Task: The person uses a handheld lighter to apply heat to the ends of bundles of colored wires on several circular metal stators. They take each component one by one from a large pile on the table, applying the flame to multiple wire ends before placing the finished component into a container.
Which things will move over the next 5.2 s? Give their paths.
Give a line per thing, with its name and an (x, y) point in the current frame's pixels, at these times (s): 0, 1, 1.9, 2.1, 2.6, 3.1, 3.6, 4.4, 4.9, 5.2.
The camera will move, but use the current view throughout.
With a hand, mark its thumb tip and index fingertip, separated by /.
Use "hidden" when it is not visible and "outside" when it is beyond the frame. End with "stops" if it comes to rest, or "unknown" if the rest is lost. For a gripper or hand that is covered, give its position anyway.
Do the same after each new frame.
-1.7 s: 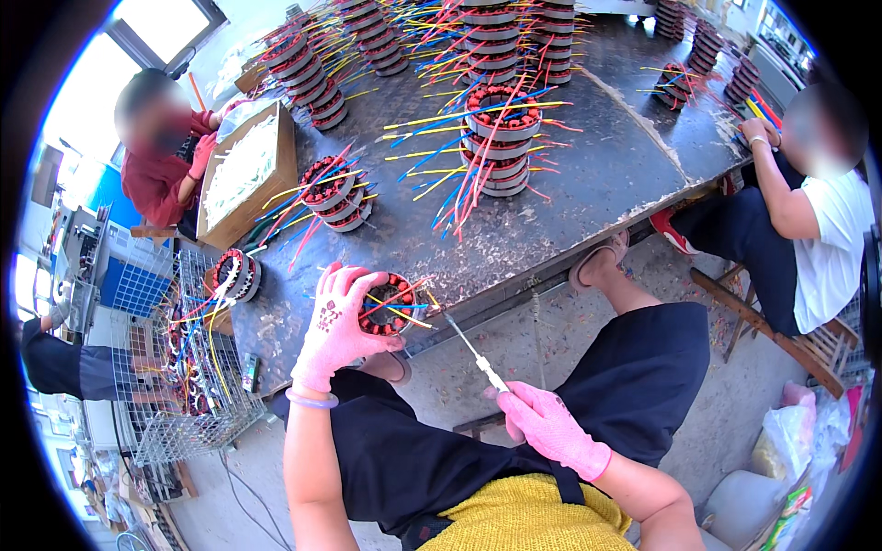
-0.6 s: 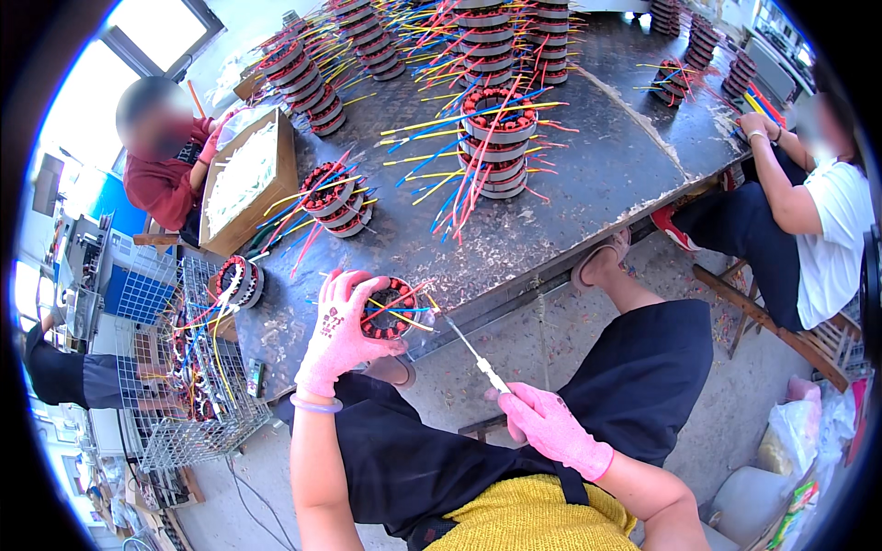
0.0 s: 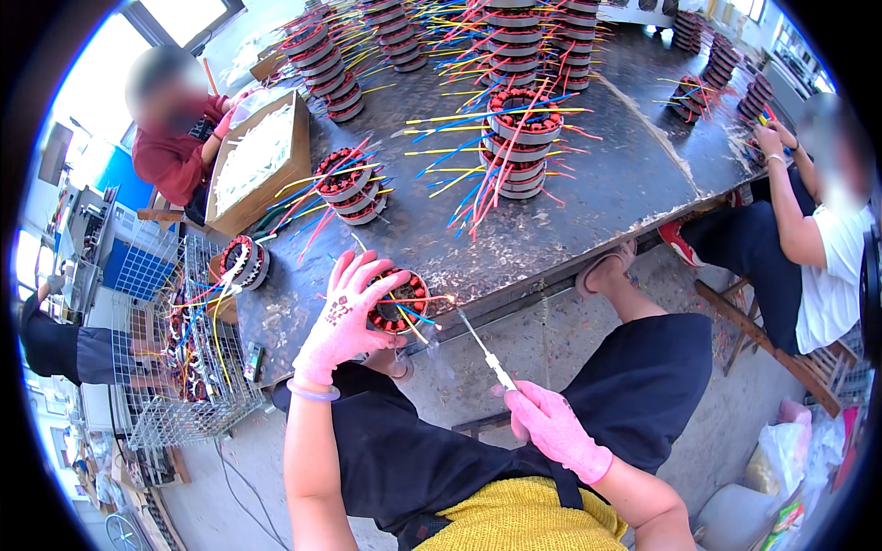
white-handled torch lighter with thin metal nozzle: (495, 364) (493, 362) (494, 361) (492, 361) (492, 361) (492, 361) (492, 360) (491, 361) (494, 362) (513, 359)

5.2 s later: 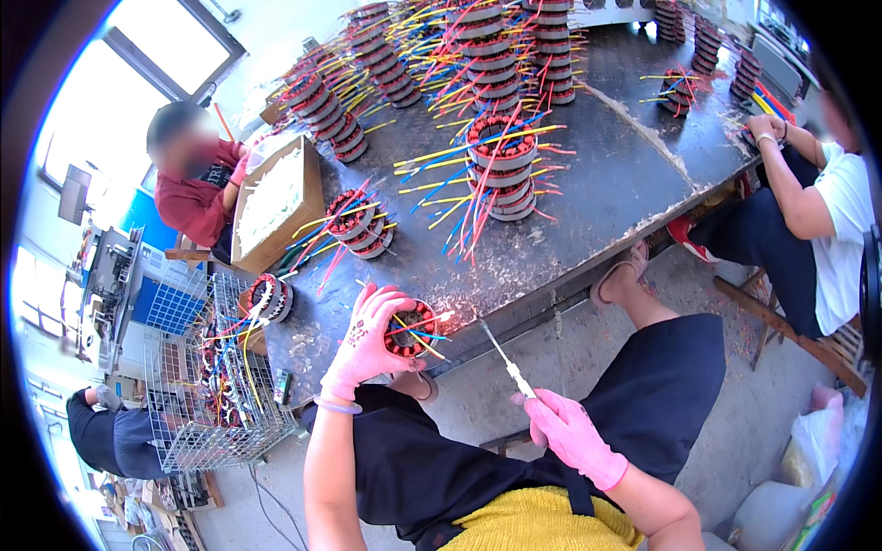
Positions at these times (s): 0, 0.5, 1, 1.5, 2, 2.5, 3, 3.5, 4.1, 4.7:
circular metal stator with red coils and colored wires: (407, 329) (404, 348) (412, 362) (426, 386) (428, 387) (426, 373) (419, 369) stops
white-handled torch lighter with thin metal nozzle: (515, 373) (552, 367) (558, 367) (564, 363) (573, 360) (570, 365) (537, 397) stops
left hand: (420, 366)/(413, 306) (427, 400)/(399, 311) (432, 426)/(414, 321) (445, 463)/(429, 337) (442, 457)/(433, 339) (446, 433)/(425, 329) unknown
right hand: (529, 404)/(513, 404) (570, 400)/(548, 400) (577, 402)/(552, 402) (583, 396)/(558, 395) (590, 394)/(565, 394) (589, 402)/(563, 401) (567, 438)/(539, 430) stops

